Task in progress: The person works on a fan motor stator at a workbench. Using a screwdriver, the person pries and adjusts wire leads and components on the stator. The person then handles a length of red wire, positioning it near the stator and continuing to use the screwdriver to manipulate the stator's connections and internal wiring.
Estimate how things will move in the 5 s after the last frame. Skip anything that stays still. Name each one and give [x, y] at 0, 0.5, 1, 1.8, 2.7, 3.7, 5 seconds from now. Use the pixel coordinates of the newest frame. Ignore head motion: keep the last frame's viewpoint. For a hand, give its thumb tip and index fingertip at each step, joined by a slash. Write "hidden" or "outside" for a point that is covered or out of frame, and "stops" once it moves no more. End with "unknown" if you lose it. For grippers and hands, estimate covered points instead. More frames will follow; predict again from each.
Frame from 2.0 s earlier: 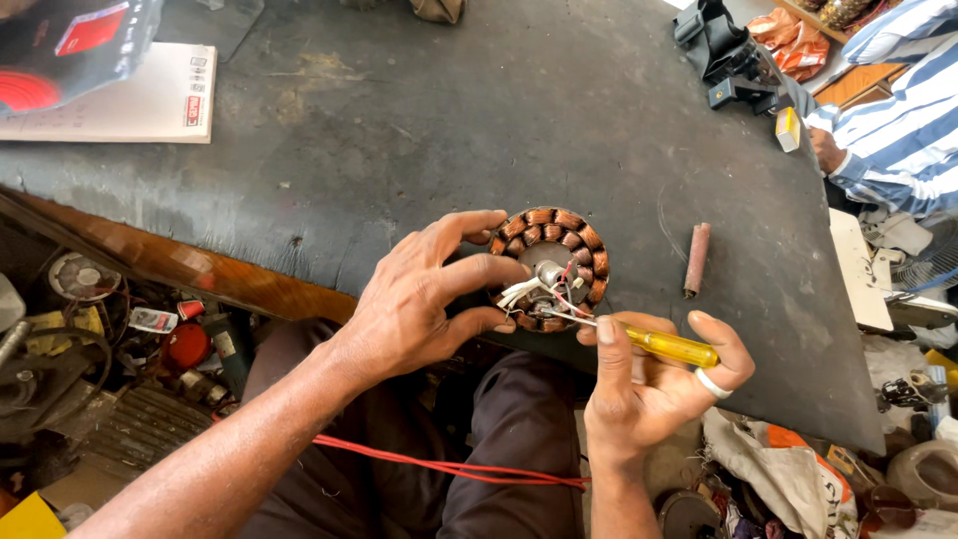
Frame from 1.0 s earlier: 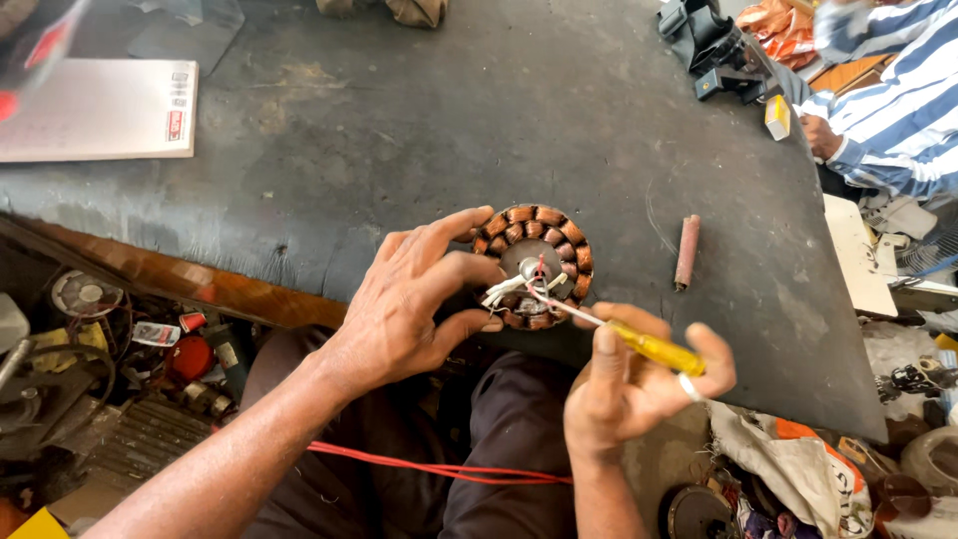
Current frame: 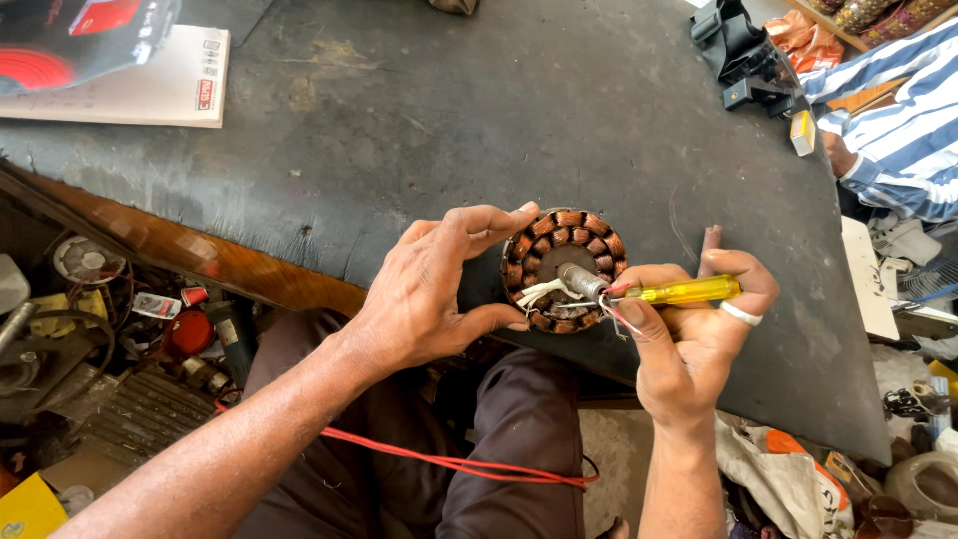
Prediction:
yellow-handled screwdriver: [647, 296] [645, 290] [651, 298] [647, 306] [613, 363] [575, 331] [570, 320]
left hand: [520, 326]/[502, 222] [521, 325]/[497, 230] [522, 326]/[496, 228] [520, 325]/[495, 229] [554, 337]/[524, 194] [564, 345]/[528, 196] [564, 336]/[534, 194]
right hand: [620, 302]/[705, 273] [626, 300]/[699, 257] [629, 302]/[705, 274] [615, 314]/[689, 273] [606, 373]/[623, 349] [595, 368]/[594, 330] [588, 354]/[588, 317]

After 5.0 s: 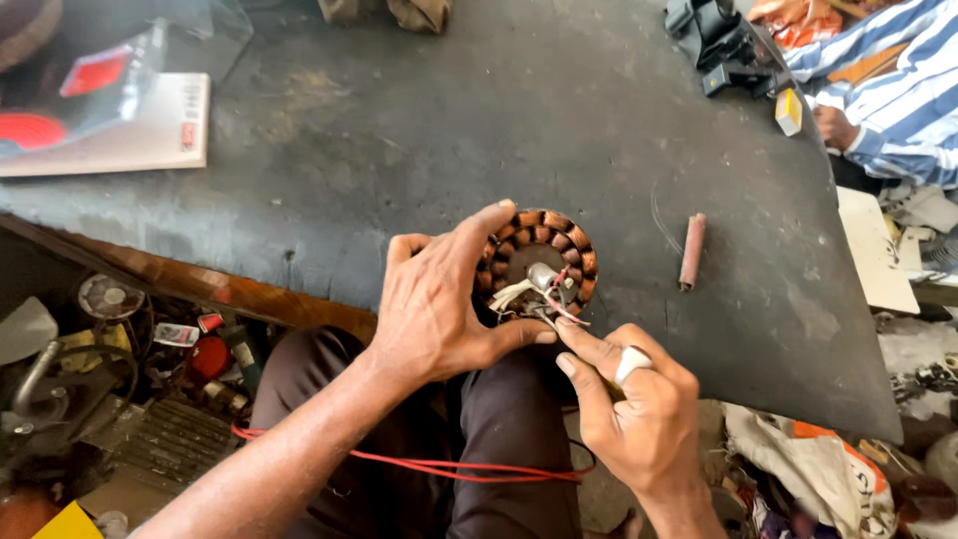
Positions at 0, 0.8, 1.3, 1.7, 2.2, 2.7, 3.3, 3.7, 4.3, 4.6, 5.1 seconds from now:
yellow-handled screwdriver: [551, 323] [558, 329] [554, 329] [560, 327] [558, 328] [557, 327] [553, 327] [552, 322] [625, 346] [584, 331] [569, 327]
right hand: [572, 356]/[567, 319] [584, 363]/[575, 331] [576, 362]/[569, 333] [589, 364]/[581, 333] [585, 365]/[576, 330] [576, 360]/[568, 328] [579, 360]/[570, 325] [570, 357]/[564, 327] [611, 348]/[622, 311] [606, 348]/[603, 324] [599, 345]/[593, 330]

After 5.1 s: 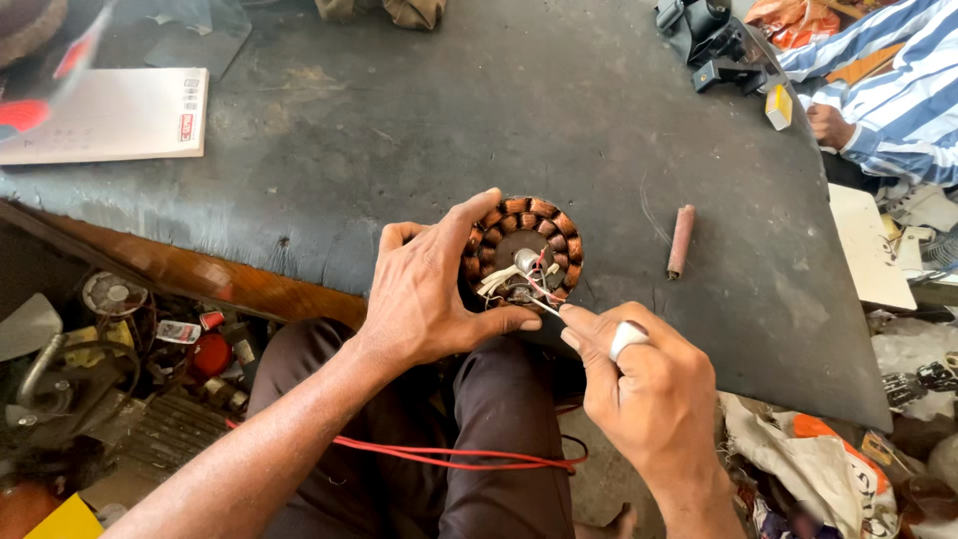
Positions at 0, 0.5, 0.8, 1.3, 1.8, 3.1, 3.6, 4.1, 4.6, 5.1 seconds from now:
left hand: [535, 329]/[490, 190] [534, 331]/[492, 190] [534, 329]/[491, 190] [530, 321]/[490, 190] [520, 294]/[487, 188] [506, 329]/[493, 188] [512, 328]/[490, 190] [522, 319]/[488, 189] stops
right hand: [578, 327]/[572, 312] [590, 319]/[565, 299] [581, 334]/[567, 309] [580, 331]/[562, 300] [574, 325]/[560, 299] [584, 325]/[569, 296] [583, 331]/[567, 301] [582, 333]/[565, 304] [576, 340]/[557, 308] [584, 323]/[552, 295]

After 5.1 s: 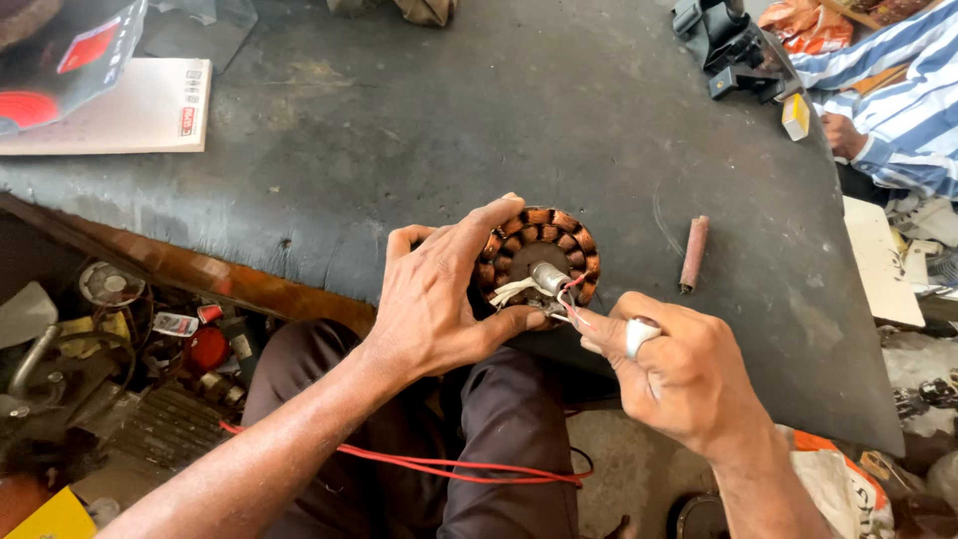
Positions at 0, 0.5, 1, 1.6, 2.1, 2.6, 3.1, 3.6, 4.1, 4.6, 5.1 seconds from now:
yellow-handled screwdriver: [561, 317] [567, 318] [565, 328] [574, 318] [566, 321] [563, 314] [564, 315] [587, 309] [566, 341] stops
left hand: [537, 321]/[508, 197] [539, 326]/[511, 199] [535, 334]/[510, 196] [530, 342]/[510, 198] [531, 346]/[508, 201] [528, 349]/[510, 204] [528, 351]/[512, 203] [528, 346]/[507, 200] [535, 339]/[509, 196] [539, 337]/[514, 198] [543, 334]/[511, 196]
right hand: [603, 335]/[571, 306] [608, 338]/[578, 316] [602, 348]/[581, 325] [608, 339]/[592, 315] [606, 345]/[577, 317] [617, 324]/[576, 299] [610, 304]/[584, 296] [614, 342]/[607, 314] [587, 360]/[578, 336] stops

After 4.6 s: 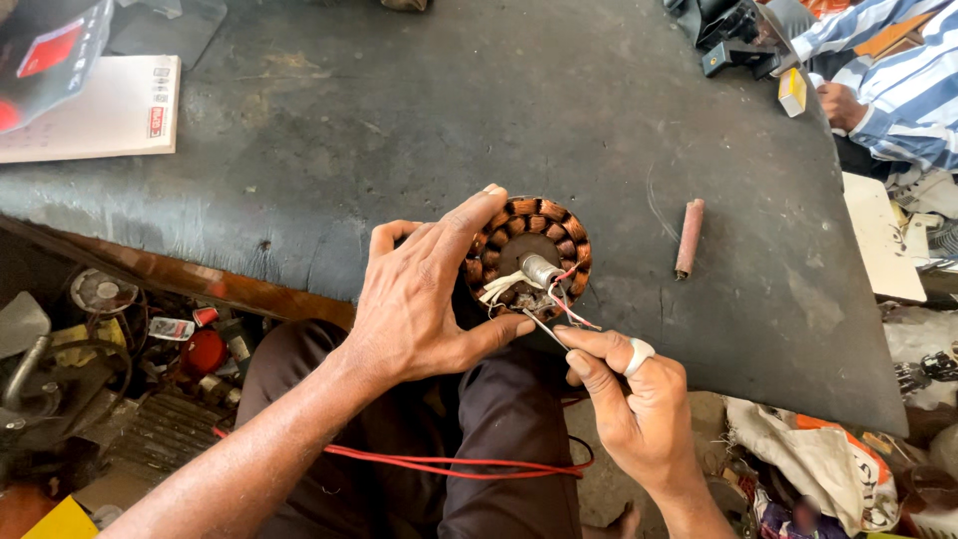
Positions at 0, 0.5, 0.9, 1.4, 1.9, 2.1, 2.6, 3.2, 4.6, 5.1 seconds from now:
yellow-handled screwdriver: [552, 334] [551, 333] [548, 331] [543, 326] [550, 331] [552, 331] [546, 331] [544, 327] [597, 355] [550, 321]
right hand: [574, 354]/[562, 331] [576, 350]/[563, 326] [573, 349]/[560, 326] [569, 352]/[558, 324] [578, 350]/[565, 329] [577, 349]/[565, 329] [576, 348]/[561, 325] [567, 351]/[559, 325] [579, 348]/[579, 318] [569, 347]/[568, 315]

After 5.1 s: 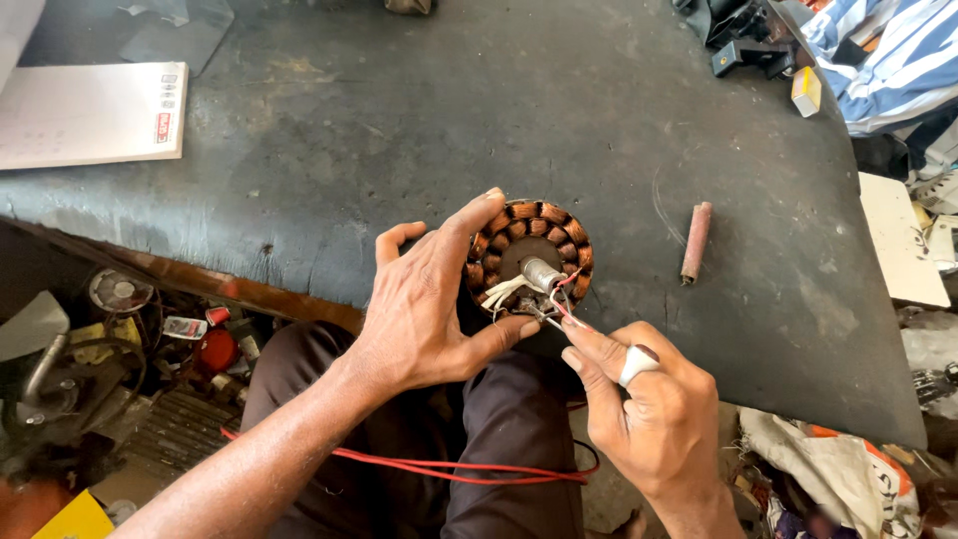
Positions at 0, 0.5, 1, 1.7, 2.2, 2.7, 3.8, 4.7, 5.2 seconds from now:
yellow-handled screwdriver: [555, 325] [553, 323] [559, 320] [614, 300] [558, 297] [556, 297] [538, 327] [532, 325] [631, 321]
right hand: [575, 351]/[573, 319] [576, 356]/[570, 327] [582, 346]/[571, 316] [605, 321]/[568, 292] [586, 287]/[590, 293] [584, 285]/[608, 299] [559, 384]/[552, 343] [530, 387]/[543, 343] [615, 334]/[591, 307]

